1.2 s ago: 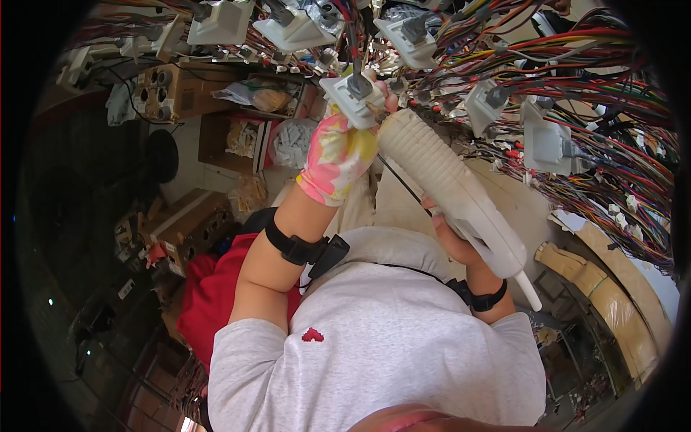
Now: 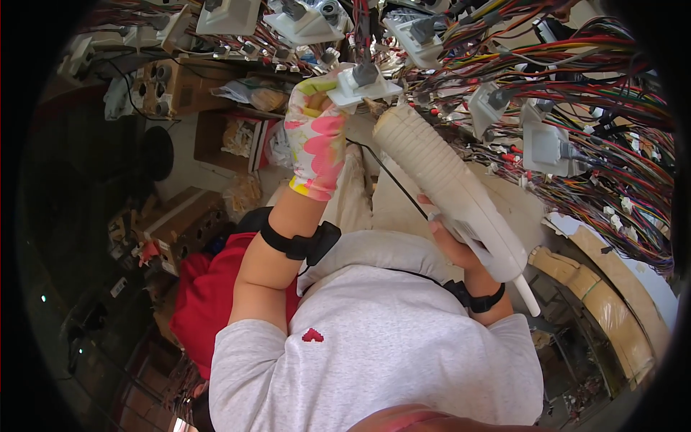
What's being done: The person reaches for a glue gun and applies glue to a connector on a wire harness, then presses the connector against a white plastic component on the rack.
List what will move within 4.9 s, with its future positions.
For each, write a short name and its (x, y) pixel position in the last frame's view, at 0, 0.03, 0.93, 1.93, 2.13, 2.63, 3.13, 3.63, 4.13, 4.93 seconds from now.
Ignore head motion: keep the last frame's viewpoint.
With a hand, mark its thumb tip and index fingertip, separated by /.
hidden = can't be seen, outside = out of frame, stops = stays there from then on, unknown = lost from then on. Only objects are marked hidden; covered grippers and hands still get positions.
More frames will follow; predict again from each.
left hand: (343, 98)/(332, 77) (343, 99)/(329, 79) (330, 96)/(309, 81) (327, 96)/(313, 81) (324, 97)/(313, 82) (330, 99)/(320, 79) (335, 101)/(323, 83) (336, 97)/(320, 79) (328, 96)/(314, 80) (330, 96)/(312, 78)
right hand: (436, 223)/(438, 189) (435, 222)/(438, 192) (425, 216)/(429, 193) (432, 214)/(431, 178) (424, 221)/(430, 192) (433, 209)/(433, 182) (435, 209)/(433, 191) (430, 210)/(438, 184) (430, 211)/(432, 189) (428, 218)/(431, 191)

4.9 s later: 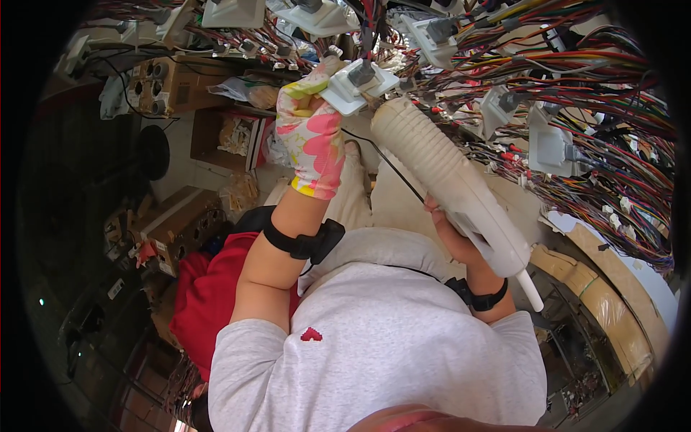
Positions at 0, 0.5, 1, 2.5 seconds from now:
left hand: (336, 94)/(318, 75) (335, 94)/(319, 75) (338, 96)/(321, 76) (349, 89)/(365, 61)
right hand: (433, 218)/(437, 191) (447, 206)/(451, 190) (434, 215)/(437, 189) (440, 221)/(442, 201)

